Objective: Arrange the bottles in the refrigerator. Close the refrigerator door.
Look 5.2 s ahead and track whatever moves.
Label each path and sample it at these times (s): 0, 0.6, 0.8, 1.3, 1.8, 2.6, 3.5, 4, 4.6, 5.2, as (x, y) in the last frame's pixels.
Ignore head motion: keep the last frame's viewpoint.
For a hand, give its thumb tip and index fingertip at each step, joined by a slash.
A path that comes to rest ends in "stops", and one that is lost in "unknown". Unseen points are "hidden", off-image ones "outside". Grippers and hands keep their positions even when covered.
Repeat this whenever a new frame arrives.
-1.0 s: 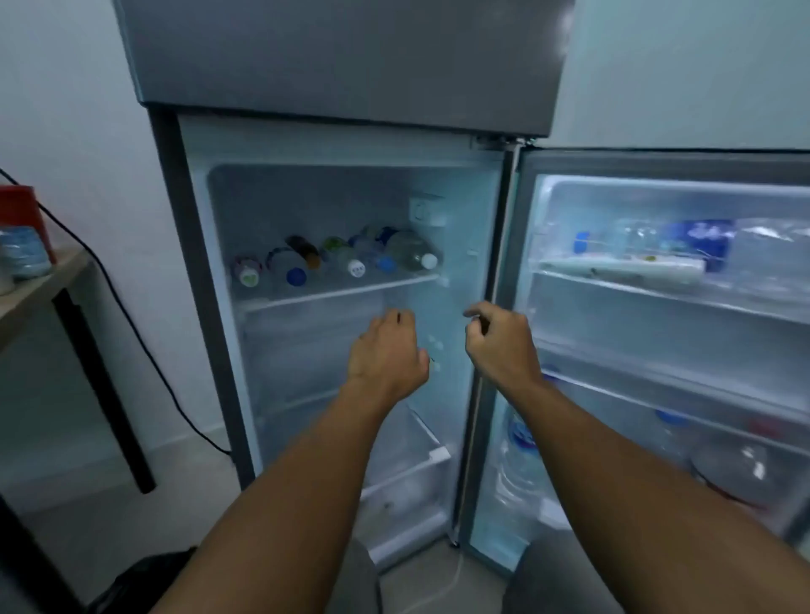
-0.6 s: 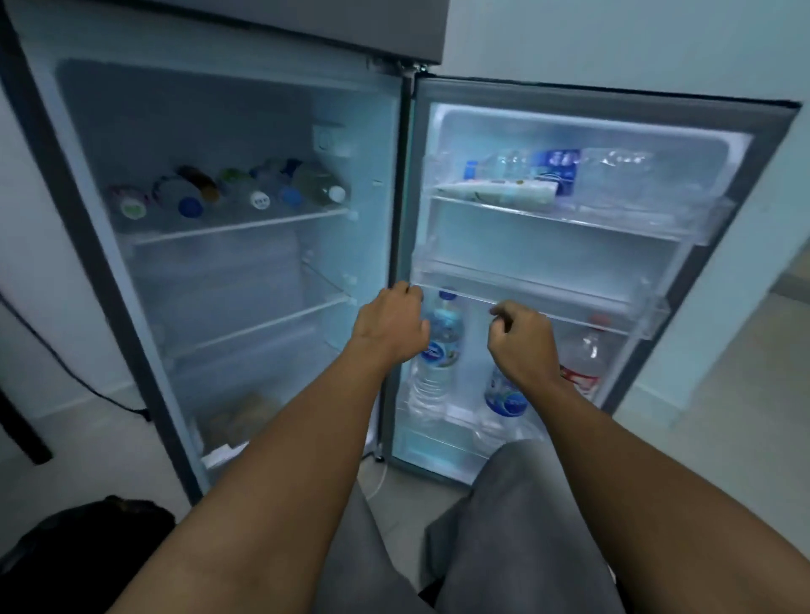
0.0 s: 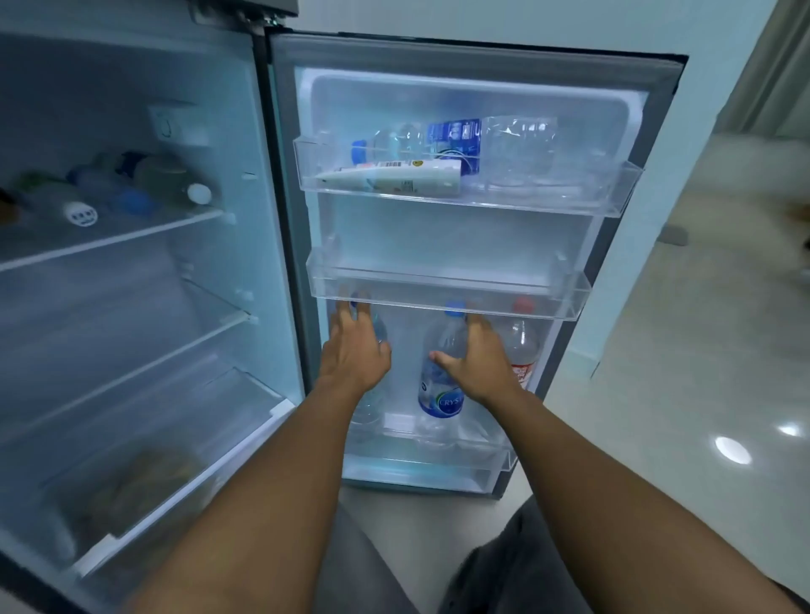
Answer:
lower refrigerator door: (449, 272) (449, 272) (449, 272) (449, 272) (449, 272) (555, 416) (437, 477) (318, 442) (199, 377) (133, 319)
water bottle with dark blue label: (442, 377) (408, 371) (404, 371) (411, 376) (411, 376) hidden hidden hidden hidden hidden
water bottle with light blue label: (371, 367) (367, 364) (362, 363) (396, 402) (396, 402) hidden hidden hidden hidden hidden
left hand: (384, 343)/(364, 297) (369, 329)/(367, 293) (362, 333)/(363, 294) (365, 310)/(364, 304) (446, 320)/(445, 271) (565, 399)/(535, 379) (498, 513)/(330, 487) (170, 505)/outside (191, 365)/(124, 257) (116, 314)/outside
right hand: (432, 354)/(460, 318) (392, 332)/(432, 306) (388, 332)/(426, 305) (425, 327)/(444, 333) (514, 291)/(520, 281) (658, 326)/(635, 341) (525, 402)/(473, 414) (372, 344)/(344, 325) (273, 298)/(280, 218) (211, 291)/(217, 222)

